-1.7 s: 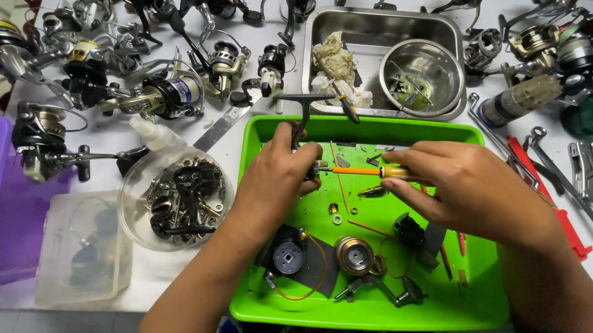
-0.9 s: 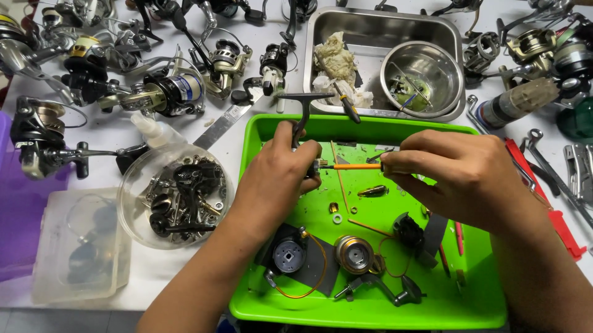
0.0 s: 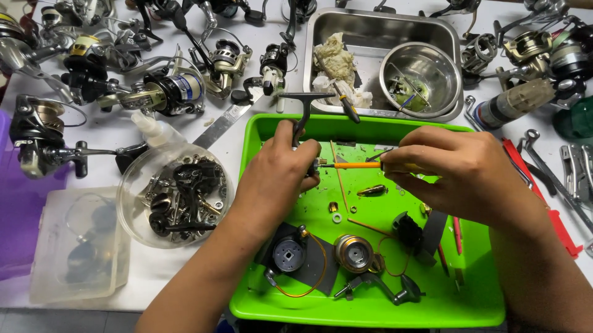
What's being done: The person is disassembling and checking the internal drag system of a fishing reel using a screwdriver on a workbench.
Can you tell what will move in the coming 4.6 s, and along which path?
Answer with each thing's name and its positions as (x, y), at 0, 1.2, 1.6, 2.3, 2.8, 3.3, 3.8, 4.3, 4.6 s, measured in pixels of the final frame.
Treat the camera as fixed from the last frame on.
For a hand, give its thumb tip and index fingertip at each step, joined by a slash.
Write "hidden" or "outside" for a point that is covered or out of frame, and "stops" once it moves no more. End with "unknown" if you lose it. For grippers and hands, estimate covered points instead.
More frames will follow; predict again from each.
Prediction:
right hand: (386, 167)/(386, 165) (394, 172)/(391, 164) (395, 175)/(391, 168) (399, 179)/(390, 163) (398, 180)/(378, 151) (399, 178)/(378, 151) (399, 175)/(382, 158) (403, 172)/(381, 155) (406, 165)/(381, 161)

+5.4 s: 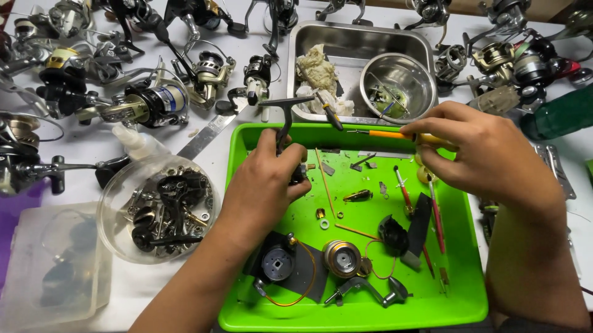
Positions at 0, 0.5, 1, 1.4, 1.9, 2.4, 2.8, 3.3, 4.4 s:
black fishing reel body: (290, 157) (292, 159) (293, 160) (309, 180) (309, 183) (312, 184) (313, 181) (309, 179) (306, 169)
orange and yellow screwdriver: (415, 137) (392, 169) (389, 170) (388, 174) (393, 172) (391, 175) (387, 175) (397, 166) (376, 173)
left hand: (304, 189)/(294, 160) (308, 188)/(301, 159) (312, 187)/(305, 160) (315, 217)/(335, 180) (311, 220)/(330, 183) (314, 223)/(335, 185) (327, 205)/(331, 183) (325, 202)/(326, 183) (331, 189)/(332, 171)
right hand: (423, 149)/(404, 134) (404, 174)/(381, 169) (404, 176)/(383, 171) (406, 183)/(378, 173) (400, 180)/(381, 173) (403, 184)/(380, 175) (395, 185)/(374, 174) (401, 180)/(388, 162) (348, 182)/(349, 185)

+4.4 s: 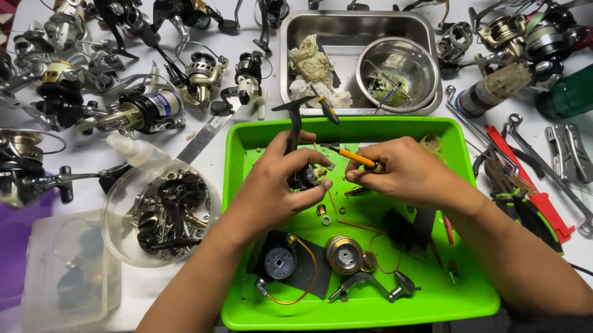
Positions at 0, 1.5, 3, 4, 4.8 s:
black fishing reel body: (301, 166) (314, 182) (312, 177) (302, 166) (293, 156)
orange and yellow screwdriver: (376, 166) (379, 187) (382, 183) (385, 161) (368, 168)
small whitish bushing ring: (321, 172) (338, 186) (353, 174) stops
left hand: (328, 186)/(329, 168) (333, 209)/(333, 182) (328, 202)/(316, 173) (328, 190)/(308, 161) (326, 171)/(293, 125)
right hand: (348, 177)/(349, 179) (349, 188)/(342, 180) (343, 190)/(329, 161) (358, 167)/(354, 146) (349, 180)/(363, 166)

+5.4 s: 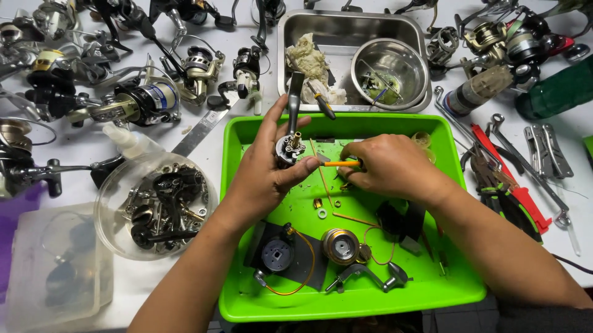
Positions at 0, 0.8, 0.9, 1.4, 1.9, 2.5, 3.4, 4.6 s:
black fishing reel body: (289, 142) (285, 145) (286, 147) (278, 144) (282, 147) (284, 149) (288, 152) (289, 155)
orange and yellow screwdriver: (361, 164) (377, 133) (379, 133) (382, 133) (367, 173) (358, 172) stops
left hand: (319, 163)/(286, 95) (314, 162)/(285, 104) (315, 164)/(289, 104) (305, 158)/(271, 99) (309, 163)/(271, 103) (309, 156)/(273, 105) (298, 170)/(280, 101) (284, 169)/(278, 105)
right hand: (344, 172)/(346, 160) (364, 140)/(350, 123) (361, 140)/(348, 121) (383, 156)/(375, 123) (382, 193)/(362, 168) (372, 190)/(353, 169) (371, 189)/(349, 171) (362, 179)/(345, 166)

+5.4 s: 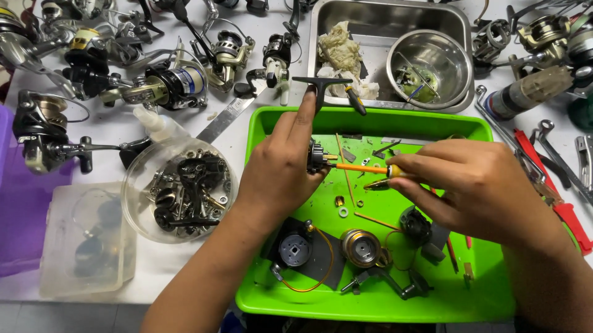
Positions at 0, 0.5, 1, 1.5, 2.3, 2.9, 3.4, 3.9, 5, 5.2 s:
orange and yellow screwdriver: (390, 171) (390, 170) (395, 168) (391, 158) (391, 162) (392, 166) (393, 166) stops
right hand: (392, 181)/(393, 166) (395, 179)/(394, 167) (406, 178)/(393, 163) (396, 171)/(385, 150) (403, 170)/(397, 154) (410, 187)/(399, 149) (406, 175)/(398, 164) (407, 175)/(402, 161) (419, 184)/(396, 157) (419, 181)/(402, 156)

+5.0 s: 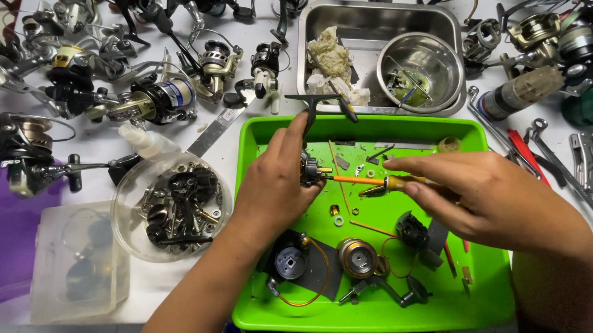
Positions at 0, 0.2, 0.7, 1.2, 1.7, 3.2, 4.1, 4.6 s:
orange and yellow screwdriver: (387, 182) (388, 180) (390, 181) (399, 171) (392, 172) (390, 171) (394, 176) (395, 175)
right hand: (411, 195)/(387, 167) (411, 192)/(393, 167) (415, 197)/(391, 168) (418, 188)/(399, 163) (409, 188)/(394, 166) (393, 181)/(396, 164) (404, 189)/(399, 174) (402, 187)/(404, 172)

